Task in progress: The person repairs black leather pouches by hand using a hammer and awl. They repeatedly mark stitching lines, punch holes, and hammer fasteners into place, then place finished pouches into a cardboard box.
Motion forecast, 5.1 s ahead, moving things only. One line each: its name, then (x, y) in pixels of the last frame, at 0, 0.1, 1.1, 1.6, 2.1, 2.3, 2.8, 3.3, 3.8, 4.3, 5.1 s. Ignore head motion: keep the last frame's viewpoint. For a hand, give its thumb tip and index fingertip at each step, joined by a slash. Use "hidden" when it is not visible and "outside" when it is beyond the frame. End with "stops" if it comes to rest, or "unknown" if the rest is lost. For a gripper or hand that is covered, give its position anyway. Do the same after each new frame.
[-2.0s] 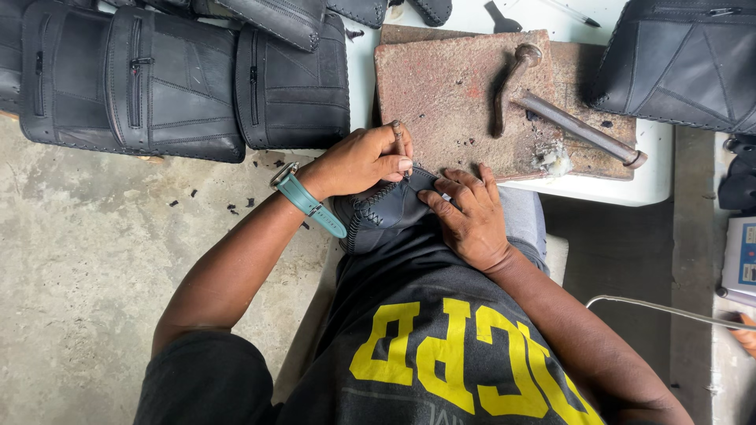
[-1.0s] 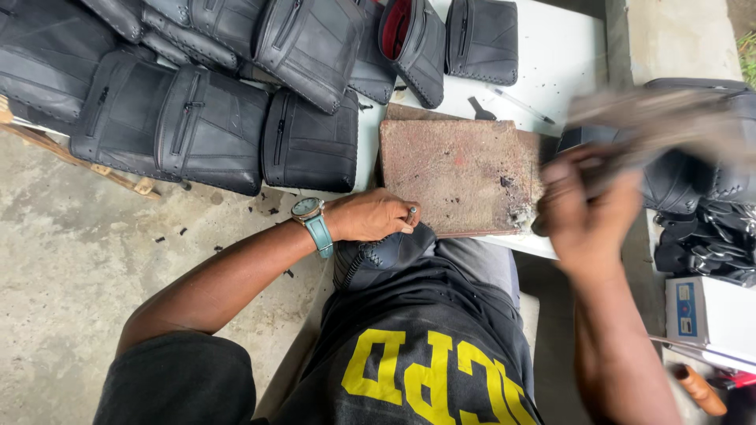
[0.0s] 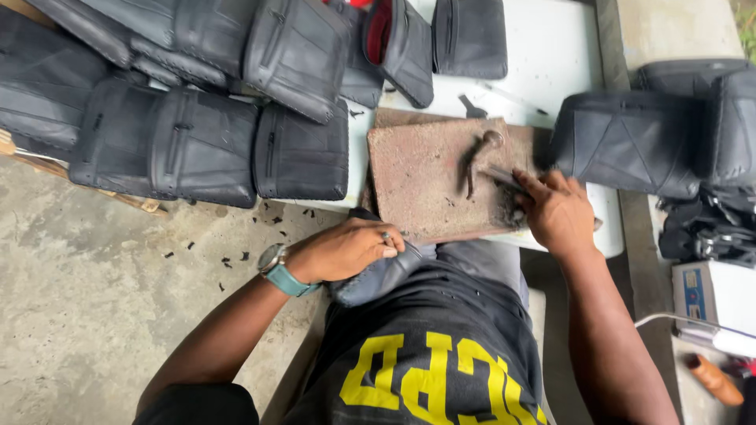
metal hammer: (502, 177) (500, 182) (517, 197) stops
black leather pouch with red lining: (376, 274) (371, 278) (375, 303) (352, 304) (296, 286) (313, 303) (345, 299) (374, 258) (386, 249) (396, 246) (383, 251)
thin metal hole punch: (386, 238) (383, 246) (417, 113) (412, 122) (412, 122) (412, 122) (412, 122) (412, 122) (412, 122) (412, 122) (425, 119)
left hand: (393, 251)/(399, 248) (388, 255)/(394, 251) (415, 117)/(411, 108) (378, 307)/(404, 251) (261, 253)/(273, 215) (274, 263)/(288, 229) (312, 264)/(340, 259) (350, 282)/(343, 247) (368, 272)/(367, 221) (409, 279)/(390, 253) (418, 128)/(409, 127)
right hand: (517, 194)/(518, 170) (495, 212)/(505, 181) (409, 334)/(421, 315) (411, 295)/(412, 281) (418, 255)/(413, 223) (407, 281)/(406, 238) (374, 285)/(383, 278) (392, 236)/(403, 237) (392, 234)/(412, 219) (410, 235)/(419, 221) (418, 302)/(402, 242)

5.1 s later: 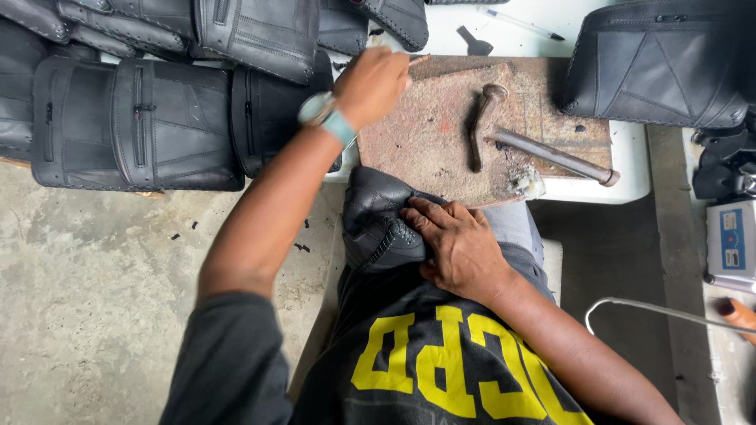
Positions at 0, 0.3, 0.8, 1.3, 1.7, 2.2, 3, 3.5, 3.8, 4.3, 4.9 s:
metal hammer: (532, 148) (532, 148) (532, 148) (532, 148) (532, 148) (532, 148) (532, 148) (515, 132) (750, 95) (518, 131) (529, 150)
black leather pouch with red lining: (384, 222) (385, 217) (389, 232) (391, 234) (393, 233) (391, 233) (392, 235) (402, 233) stops
thin metal hole punch: (417, 61) (413, 57) (373, 167) (378, 168) (385, 173) (380, 169) (382, 172) (409, 184) (414, 180) (402, 180) (390, 180)
left hand: (410, 74)/(400, 74) (399, 59)/(403, 51) (391, 184)/(381, 177) (398, 184)/(389, 178) (400, 188)/(390, 181) (395, 186)/(391, 178) (400, 187)/(391, 181) (410, 203)/(410, 199) (412, 200)/(408, 189) (402, 198)/(409, 190) (402, 193)/(396, 183)
right hand: (427, 273)/(405, 211) (425, 266)/(401, 203) (423, 273)/(402, 210) (425, 273)/(405, 211) (425, 273)/(406, 210) (427, 274)/(407, 210) (431, 272)/(409, 210) (521, 146)/(530, 126) (736, 97)/(711, 118) (535, 149)/(532, 119) (440, 251)/(424, 210)

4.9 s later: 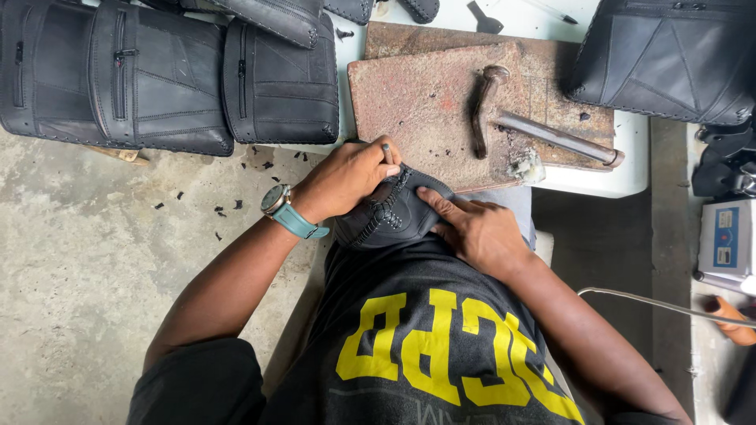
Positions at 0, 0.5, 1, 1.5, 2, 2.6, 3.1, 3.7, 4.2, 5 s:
metal hammer: (534, 130) (534, 130) (534, 130) (580, 59) outside (679, 86) (583, 108) (512, 116) (523, 117) (523, 117)
black leather pouch with red lining: (392, 213) (390, 212) (393, 215) (393, 214) (393, 218) (392, 216) (393, 215) (382, 202) (345, 229) (425, 122)
thin metal hole punch: (387, 155) (397, 143) (404, 150) (424, 167) (416, 170) (422, 174) (406, 149) (407, 73) (376, 24) hidden
left hand: (399, 167)/(394, 157) (412, 162)/(406, 159) (413, 171)/(408, 168) (423, 187)/(421, 181) (424, 192)/(421, 191) (423, 194)/(419, 188) (412, 160)/(398, 163) (403, 99)/(395, 101) (415, 49)/(416, 45) (397, 111)/(380, 50)
right hand: (434, 231)/(421, 188) (432, 227)/(426, 191) (444, 227)/(438, 197) (569, 101)/(578, 101) outside (608, 129)/(657, 91) (571, 156)/(603, 118) (533, 142)/(525, 101) (370, 224)/(388, 209) (483, 159)/(494, 124)

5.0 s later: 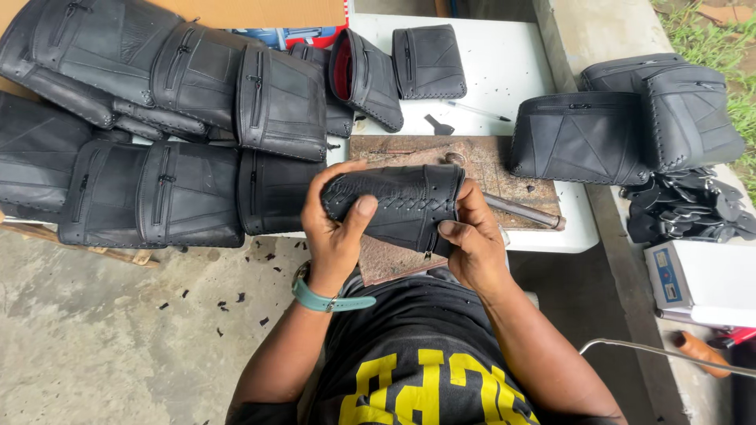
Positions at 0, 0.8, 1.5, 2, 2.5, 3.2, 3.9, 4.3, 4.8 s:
black leather pouch with red lining: (396, 207) (404, 180) (241, 38) (187, 63) stops
black leather pouch with laced edges: (692, 116) (692, 116) (692, 116) (692, 116) (692, 116) (705, 80) (534, 74) (393, 135) (418, 122)
small black leather template tab: (439, 125) (439, 125) (439, 125) (439, 125) (439, 125) (439, 125) (439, 125) (436, 115) (471, 49)
left hand: (372, 201)/(359, 163) (323, 165)/(347, 156) (225, 99)/(203, 80) (168, 80)/(138, 83) (330, 128)/(323, 122) (580, 81)/(579, 63) outside/(484, 7) (343, 141)/(340, 136) (355, 128)/(382, 120)
right hand: (445, 229)/(447, 204) (461, 252)/(485, 175) (470, 212)/(466, 181) (464, 237)/(467, 224) (505, 154)/(510, 144) (653, 117)/(709, 90) (615, 114)/(630, 105) (436, 131)/(453, 111) (480, 56)/(486, 47)

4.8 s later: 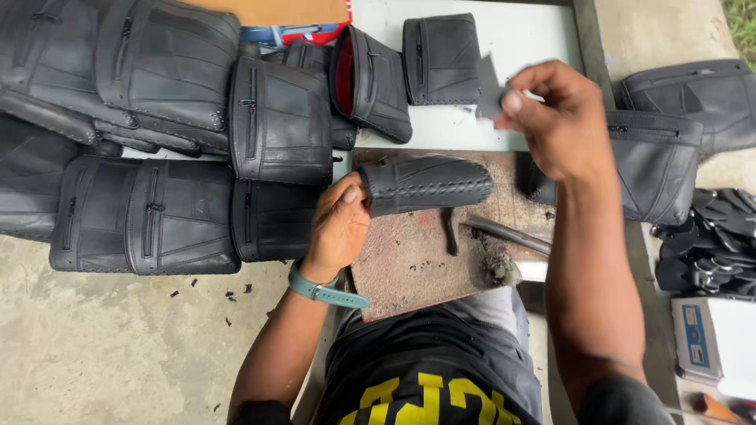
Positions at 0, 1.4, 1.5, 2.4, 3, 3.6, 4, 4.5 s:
black leather pouch with laced edges: (425, 184) (423, 215) (424, 221) (415, 225) (419, 229) (402, 238) (423, 231) (431, 237)
small black leather template tab: (490, 92) (385, 210) (390, 210) (387, 208) (392, 208) (377, 208) (404, 211) (407, 214)
clear ballpoint pen: hidden (577, 84) (543, 162) (513, 169) (520, 172) (430, 200) (554, 200) (528, 206)
left hand: (353, 190)/(384, 175) (380, 214)/(365, 204) (386, 214)/(371, 204) (384, 205)/(378, 205) (390, 201)/(373, 205) (394, 207)/(389, 201) (411, 215)/(399, 217) (415, 219)/(405, 220)
right hand: (501, 101)/(508, 91) (549, 114)/(552, 115) (507, 168)/(518, 163) (438, 201)/(477, 184) (447, 199)/(482, 184) (410, 221)/(443, 198) (496, 201)/(529, 172) (480, 208)/(505, 180)

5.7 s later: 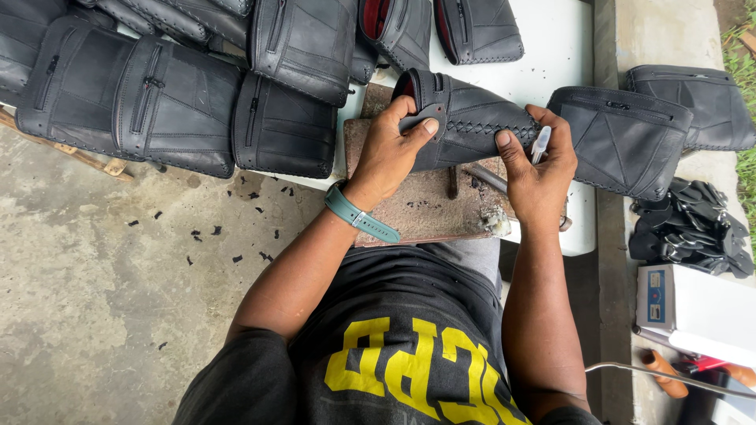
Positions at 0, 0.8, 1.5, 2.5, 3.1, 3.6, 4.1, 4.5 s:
black leather pouch with laced edges: (461, 122) (466, 124) (453, 118) (463, 119) (469, 119) (476, 120) (477, 121) (469, 120)
small black leather template tab: (429, 119) (435, 125) (432, 122) (438, 129) (446, 126) stops
clear ballpoint pen: (541, 144) (643, 152) (538, 120) (509, 143) (523, 150) (514, 159) (507, 157) (556, 148)
left hand: (438, 123)/(428, 127) (442, 125)/(439, 119) (438, 126)/(422, 127) (445, 128)/(427, 126) (454, 126)/(433, 124) (461, 129)/(441, 123) stops
right hand: (500, 131)/(529, 113) (592, 132)/(577, 117) (472, 119)/(489, 113) (465, 126)/(477, 124) (468, 152)/(482, 141) (469, 153)/(477, 146) (475, 151)/(482, 145) (495, 136)/(508, 137)

